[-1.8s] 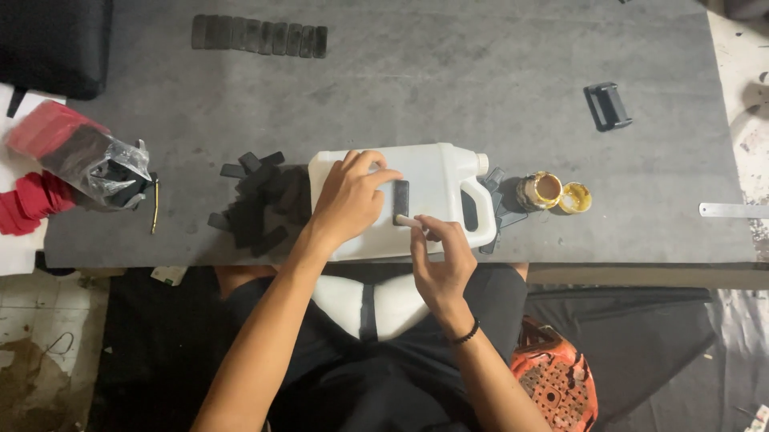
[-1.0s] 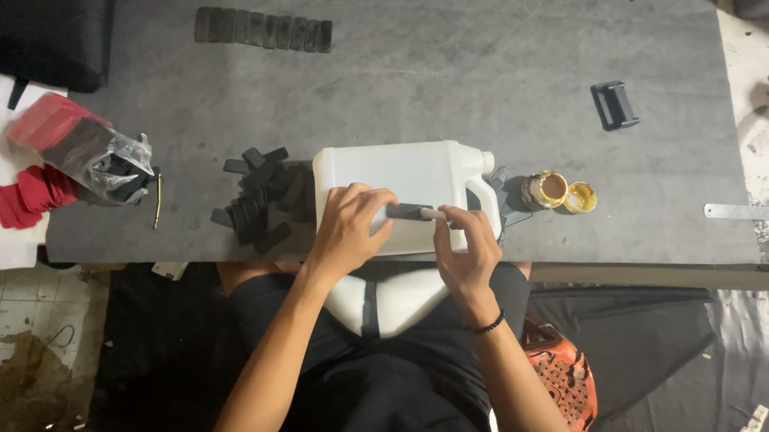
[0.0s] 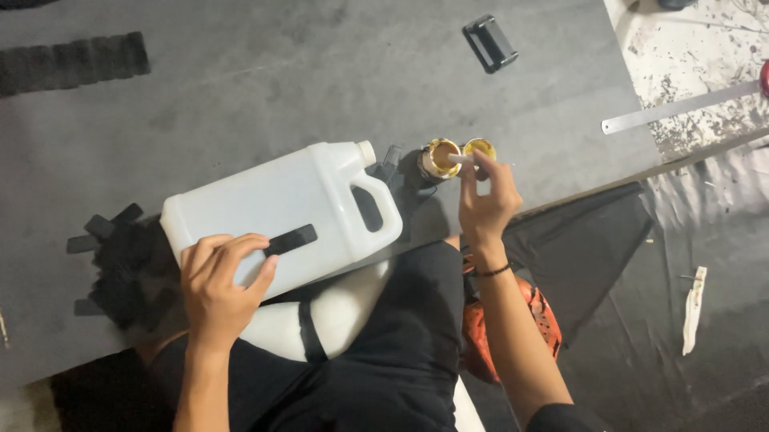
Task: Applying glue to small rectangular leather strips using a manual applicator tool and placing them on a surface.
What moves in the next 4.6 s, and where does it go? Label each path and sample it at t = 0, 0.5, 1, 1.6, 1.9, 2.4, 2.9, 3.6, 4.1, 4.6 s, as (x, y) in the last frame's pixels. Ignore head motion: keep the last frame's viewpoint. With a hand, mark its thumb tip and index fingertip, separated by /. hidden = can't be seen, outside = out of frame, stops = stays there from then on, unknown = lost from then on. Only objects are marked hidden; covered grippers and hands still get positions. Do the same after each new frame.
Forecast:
white glue applicator stick: (464, 160) (462, 156) (474, 172) (566, 164) (512, 135) (496, 169) (332, 231) (295, 245) (279, 236) (298, 236)
small black leather strip: (291, 240) (292, 240) (292, 240) (289, 240) (287, 241) (285, 241) (279, 241) stops
right hand: (469, 159)/(476, 150) (468, 153)/(473, 146) (481, 172)/(485, 163) (597, 175)/(612, 167) (533, 140)/(545, 128) (508, 174)/(522, 159) (345, 231)/(351, 217) (307, 242)/(294, 235) (291, 234)/(279, 230) (309, 235)/(300, 232)

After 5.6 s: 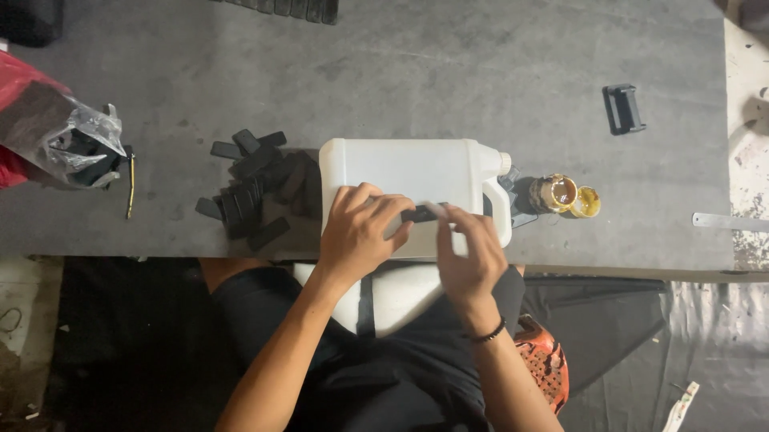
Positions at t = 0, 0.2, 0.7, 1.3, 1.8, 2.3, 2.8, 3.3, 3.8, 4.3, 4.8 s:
white glue applicator stick: (439, 211) (446, 210) (448, 224) (506, 224) (484, 211) (429, 141) (410, 113) (411, 115) stops
small black leather strip: (423, 212) (423, 212) (425, 212) (424, 214) (413, 199) (367, 60) (346, 5) outside outside (347, 4) outside
left hand: (415, 221)/(412, 208) (411, 220)/(411, 209) (412, 220)/(412, 208) (409, 224)/(414, 210) (404, 211)/(400, 193) (361, 81)/(350, 46) (354, 35)/(341, 13) (336, 24)/(342, 7) (338, 21)/(344, 11) (356, 40)/(356, 29) (357, 44)/(353, 17)
right hand: (446, 215)/(443, 208) (457, 215)/(453, 207) (456, 225)/(455, 220) (522, 233)/(531, 223) (499, 218)/(510, 207) (440, 141)/(448, 128) (422, 116)/(424, 110) (421, 121)/(426, 113) stops

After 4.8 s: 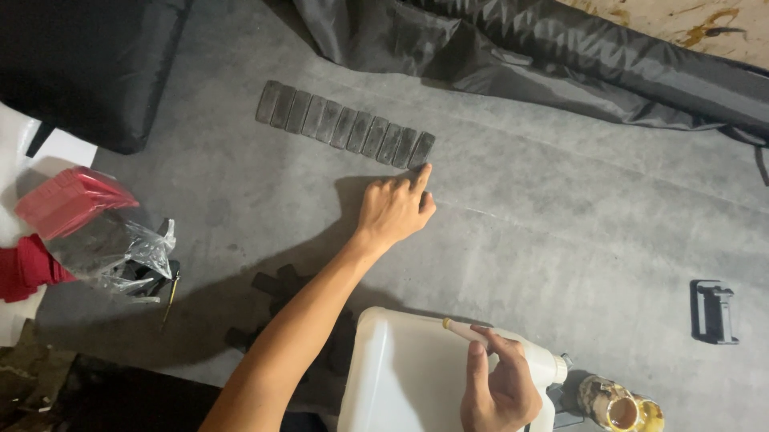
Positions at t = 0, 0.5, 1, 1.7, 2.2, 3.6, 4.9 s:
white glue applicator stick: (466, 332) (468, 333) (468, 333) (470, 330) (471, 330) outside outside
left hand: (425, 193)/(427, 166) (430, 195)/(428, 164) (400, 177)/(406, 154) (416, 121)/(429, 133) (413, 117)/(424, 137) (321, 351)/(317, 334) outside
right hand: (476, 342)/(485, 334) (478, 341)/(486, 332) (481, 341)/(487, 332) (484, 338)/(490, 332) (485, 338)/(490, 331) outside outside

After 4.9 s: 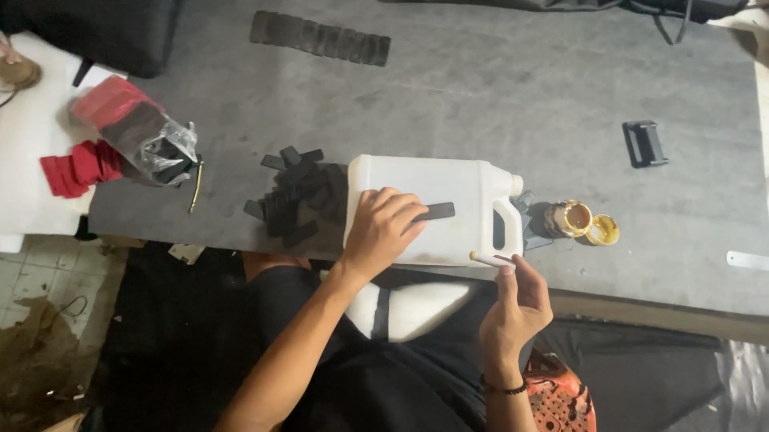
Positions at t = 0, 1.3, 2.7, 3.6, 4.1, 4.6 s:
white glue applicator stick: (491, 260) (595, 217) (628, 230) (459, 221) (468, 217) (474, 214)
small black leather strip: (434, 212) (457, 218) (451, 221) stops
left hand: (425, 219)/(424, 212) (448, 229)/(444, 217) (438, 230)/(434, 216) (438, 231)/(428, 220) stops
right hand: (510, 266)/(518, 258) (599, 217)/(610, 213) (650, 241)/(666, 237) (464, 226)/(468, 217) (475, 221)/(473, 214) (483, 219)/(482, 211)

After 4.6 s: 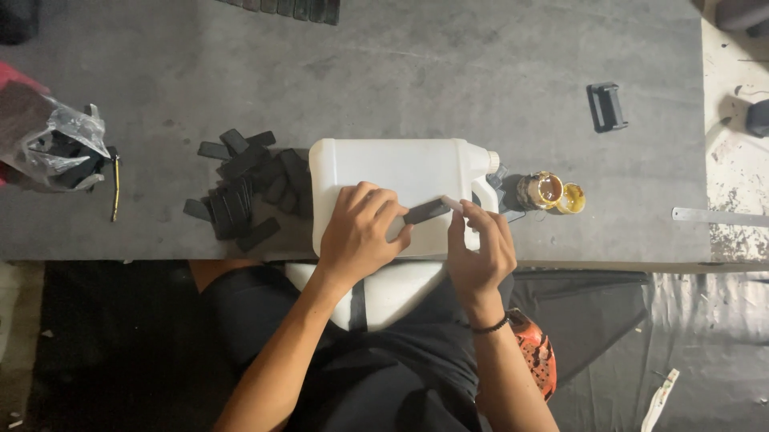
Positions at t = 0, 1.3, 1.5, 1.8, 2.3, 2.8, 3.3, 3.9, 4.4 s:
white glue applicator stick: (455, 205) (460, 216) (440, 223) (431, 227) (449, 217) (441, 224) (458, 203) (442, 211) (440, 206)
right hand: (464, 209)/(464, 202) (467, 216)/(467, 211) (446, 224)/(446, 218) (437, 230)/(434, 226) (458, 220)/(457, 216) (448, 227)/(446, 223) (468, 207)/(468, 201) (451, 215)/(450, 210) (448, 210)/(446, 205)

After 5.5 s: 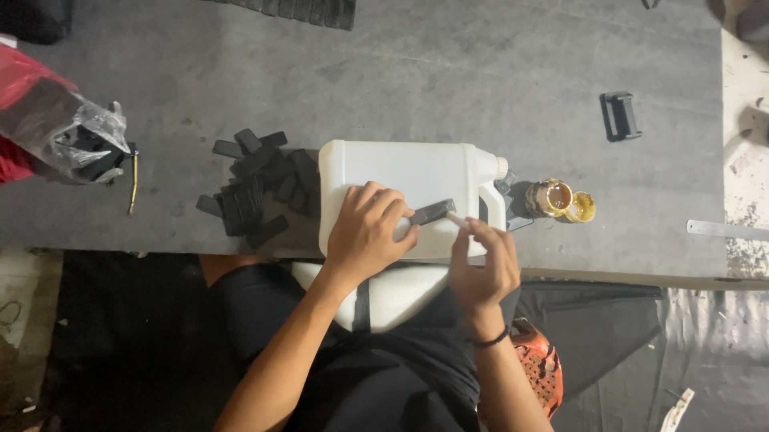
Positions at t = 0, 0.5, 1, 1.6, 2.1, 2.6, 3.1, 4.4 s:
white glue applicator stick: (460, 222) (438, 216) (463, 217) (466, 218) (493, 243) (457, 258) (468, 258) (583, 202)
left hand: (417, 222)/(405, 217) (420, 224)/(406, 218) (416, 224)/(407, 217) (417, 224)/(406, 219) (429, 241)/(409, 232) (401, 221)/(418, 210) (413, 206)/(429, 196) (429, 224)/(416, 206)
right hand: (468, 225)/(467, 223) (445, 222)/(443, 217) (472, 220)/(472, 214) (477, 222)/(476, 217) (505, 250)/(516, 244) (468, 262)/(479, 255) (480, 265)/(489, 255) (586, 204)/(598, 202)

